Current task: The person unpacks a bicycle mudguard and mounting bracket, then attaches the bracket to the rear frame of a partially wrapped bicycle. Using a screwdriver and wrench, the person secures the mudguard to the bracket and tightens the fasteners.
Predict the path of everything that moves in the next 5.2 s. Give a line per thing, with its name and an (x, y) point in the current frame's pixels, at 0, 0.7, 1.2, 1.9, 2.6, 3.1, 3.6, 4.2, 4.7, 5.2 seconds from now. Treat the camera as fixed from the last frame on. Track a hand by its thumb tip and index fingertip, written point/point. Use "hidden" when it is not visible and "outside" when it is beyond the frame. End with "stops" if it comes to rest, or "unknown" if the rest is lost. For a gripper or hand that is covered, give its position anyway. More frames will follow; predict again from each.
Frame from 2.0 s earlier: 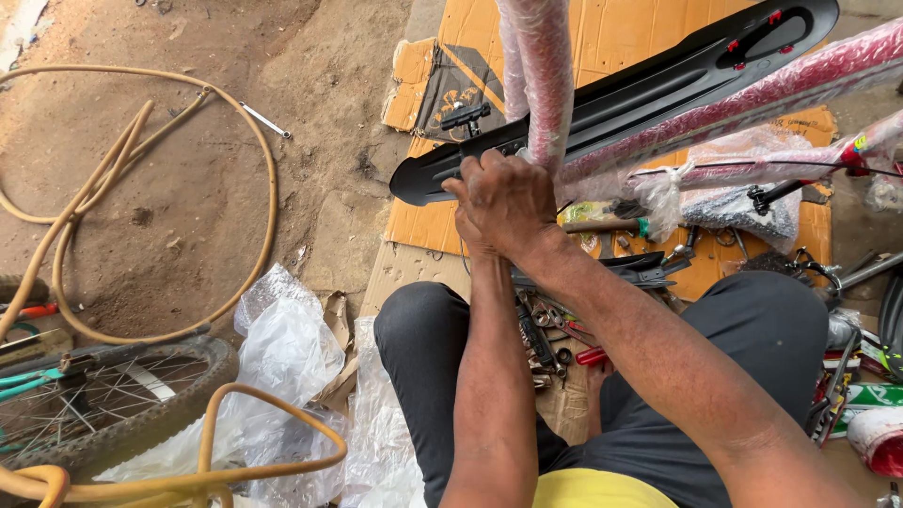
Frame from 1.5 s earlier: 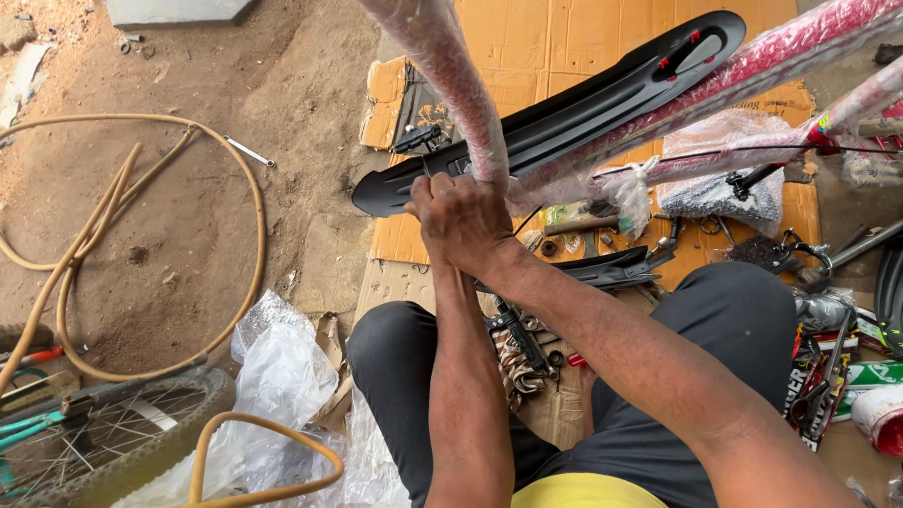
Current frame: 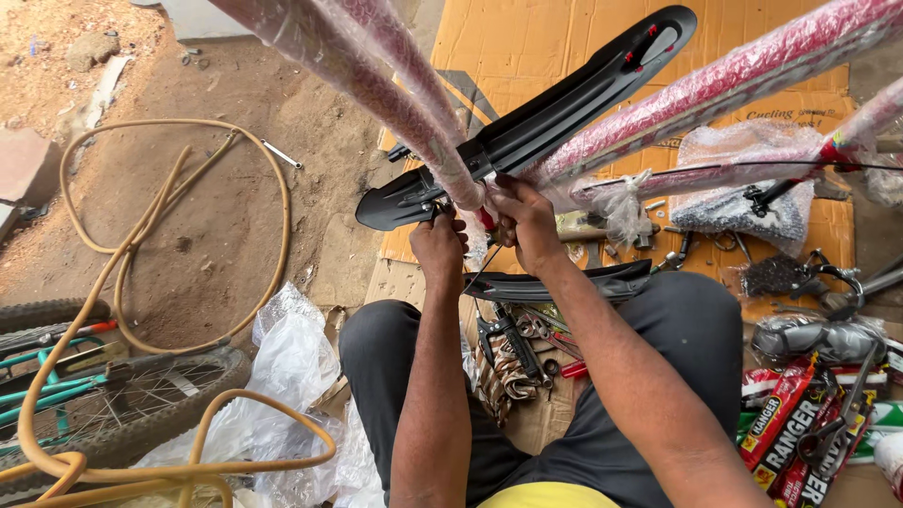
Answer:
black mudguard with red clips: (543, 124) (565, 126) (566, 125) (592, 148) (560, 133) (560, 137) (564, 134) stops
black brake caliper: (435, 206) (444, 198) (448, 186) (457, 207) (442, 187) (435, 198) (440, 196) stops
small metal nuts and washers: hidden hidden hidden hidden (514, 280) (504, 260) (511, 245) (522, 225) (519, 217) hidden
left hand: (448, 212)/(460, 214) (430, 159)/(427, 138) (440, 153)/(421, 122) (446, 164)/(429, 133) (429, 155)/(414, 121) (422, 160)/(413, 133) (427, 161)/(413, 129) stops
right hand: (500, 197)/(497, 198) (503, 194)/(502, 202) (519, 350)/(538, 342) (511, 360)/(522, 354) (518, 290)/(502, 273) (517, 254)/(508, 245) (512, 203)/(506, 197) (532, 212)/(507, 204) (527, 215)/(522, 209) (501, 194)/(507, 186)

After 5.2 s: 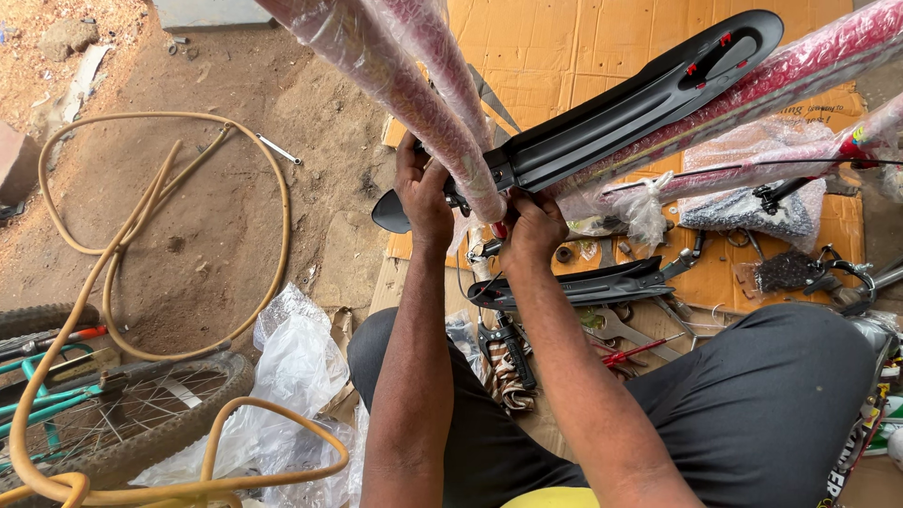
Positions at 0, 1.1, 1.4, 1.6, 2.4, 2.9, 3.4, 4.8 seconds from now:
small metal nuts and washers: hidden (511, 233) (543, 301) (534, 273) hidden hidden hidden (535, 285)
right hand: (516, 196)/(522, 187) (517, 206)/(513, 207) (545, 297)/(532, 286) (544, 276)/(534, 263) (516, 203)/(513, 194) (506, 195)/(509, 189) (505, 195)/(508, 197) (547, 277)/(539, 266)

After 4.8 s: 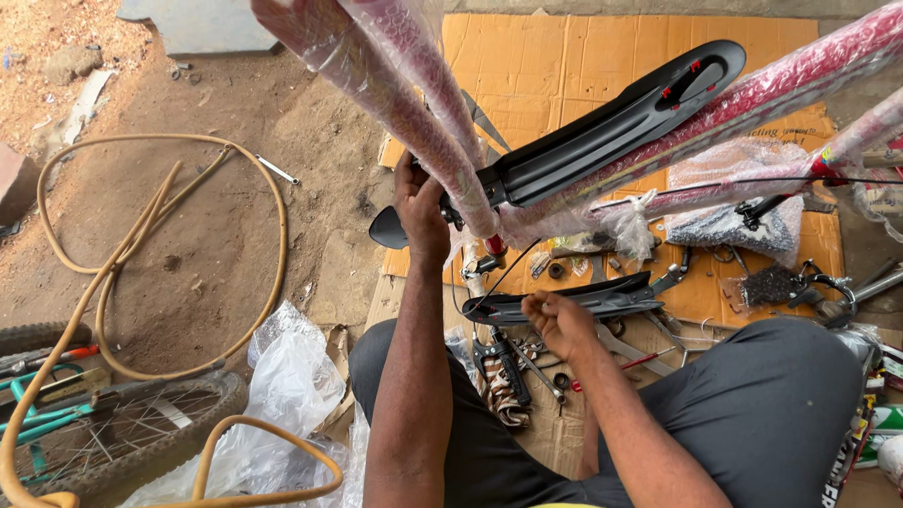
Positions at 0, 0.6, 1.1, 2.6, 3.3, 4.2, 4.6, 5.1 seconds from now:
small metal nuts and washers: (531, 299) (522, 264) hidden hidden hidden hidden hidden hidden
right hand: (543, 291)/(535, 280) (526, 266)/(516, 256) (505, 211)/(500, 211) (514, 215)/(507, 218) (512, 212)/(509, 210) (512, 209)/(498, 214) (511, 208)/(502, 219) (543, 369)/(540, 366)

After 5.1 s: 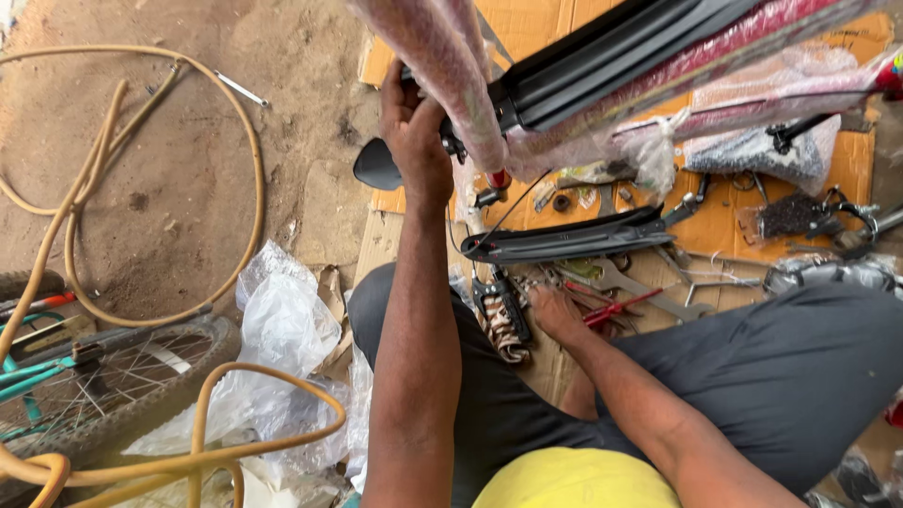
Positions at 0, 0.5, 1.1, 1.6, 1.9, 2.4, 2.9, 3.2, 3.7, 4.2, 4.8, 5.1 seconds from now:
black mudguard with red clips: (593, 68) (594, 50) (593, 24) (588, 58) (589, 52) (583, 51) (586, 64) (588, 63) (592, 60) (590, 56) (585, 69) (589, 64)
black brake caliper: (453, 143) (454, 122) (436, 83) (446, 132) (450, 126) (451, 130) (455, 140) (455, 137) (458, 138) (456, 140) (454, 148) (454, 149)
metal pliers: hidden hidden hidden (560, 267) (575, 247) (571, 198) (526, 193) (523, 179) (538, 179) (535, 177) (533, 184) (529, 185)
right hand: (538, 302)/(535, 299) (540, 310)/(537, 303) (549, 308)/(553, 304) (558, 293)/(563, 290) (563, 257)/(564, 250) (553, 248)/(556, 236) (517, 229)/(519, 213) (511, 204)/(517, 162) (522, 211)/(532, 170) (525, 211)/(529, 153) (513, 210)/(524, 150) (525, 216)/(527, 152)

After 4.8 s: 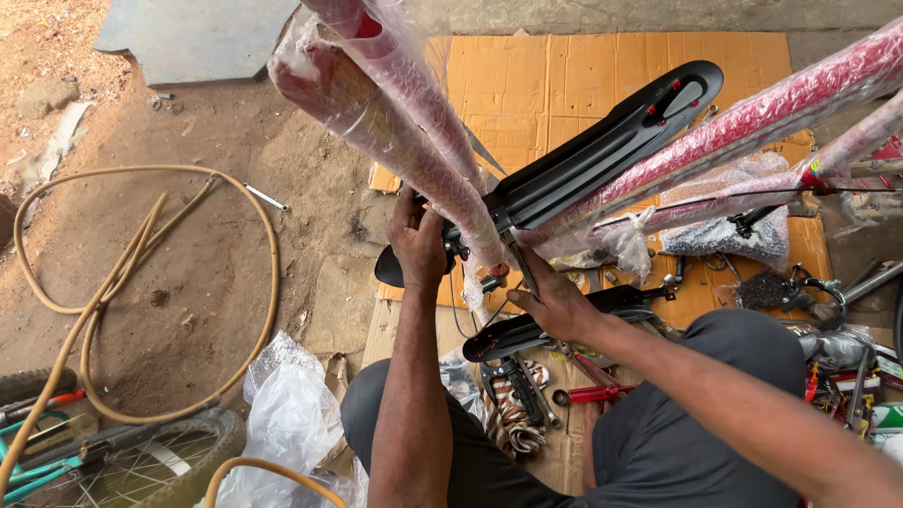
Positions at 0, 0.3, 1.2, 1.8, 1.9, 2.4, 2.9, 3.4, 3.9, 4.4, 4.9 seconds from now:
metal pliers: (523, 268) (521, 269) (522, 269) (523, 263) (525, 264) (527, 267) (533, 264) (554, 311) (549, 316) (518, 275) (517, 271)
right hand: (507, 292)/(515, 239) (518, 297)/(518, 240) (514, 283)/(521, 243) (504, 287)/(512, 235) (512, 280)/(521, 227) (523, 283)/(528, 238) (529, 293)/(533, 263) (570, 327)/(541, 328) (533, 357)/(526, 335) (512, 298)/(514, 270) (505, 299)/(518, 243)

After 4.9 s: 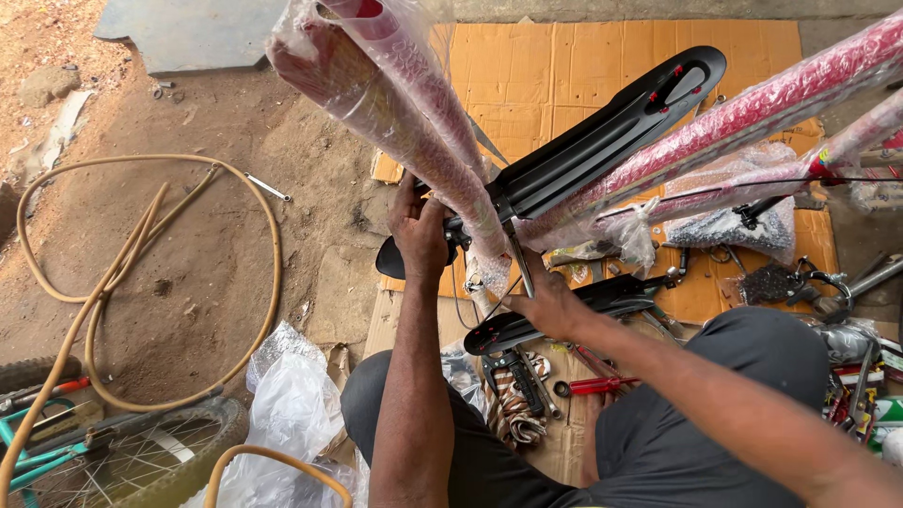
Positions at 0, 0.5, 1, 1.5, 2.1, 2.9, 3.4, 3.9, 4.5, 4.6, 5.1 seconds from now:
metal pliers: (519, 262) (526, 259) (545, 322) (543, 300) (524, 259) (523, 258) (522, 260) (528, 257) (534, 264) (522, 263) (520, 266)
left hand: (438, 193)/(418, 163) (439, 193)/(425, 163) (436, 190)/(418, 159) (439, 191)/(418, 160) (439, 189)/(417, 159) (440, 195)/(423, 162) (443, 195)/(422, 162) (444, 195)/(422, 161) (442, 193)/(432, 165) (442, 195)/(433, 168) (443, 200)/(434, 174)
right hand: (507, 290)/(520, 234) (519, 291)/(528, 265) (558, 341)/(534, 340) (536, 336)/(532, 313) (516, 282)/(518, 257) (508, 288)/(515, 239) (504, 286)/(514, 230) (515, 278)/(522, 239) (524, 286)/(525, 252) (511, 286)/(518, 241) (497, 290)/(511, 239)

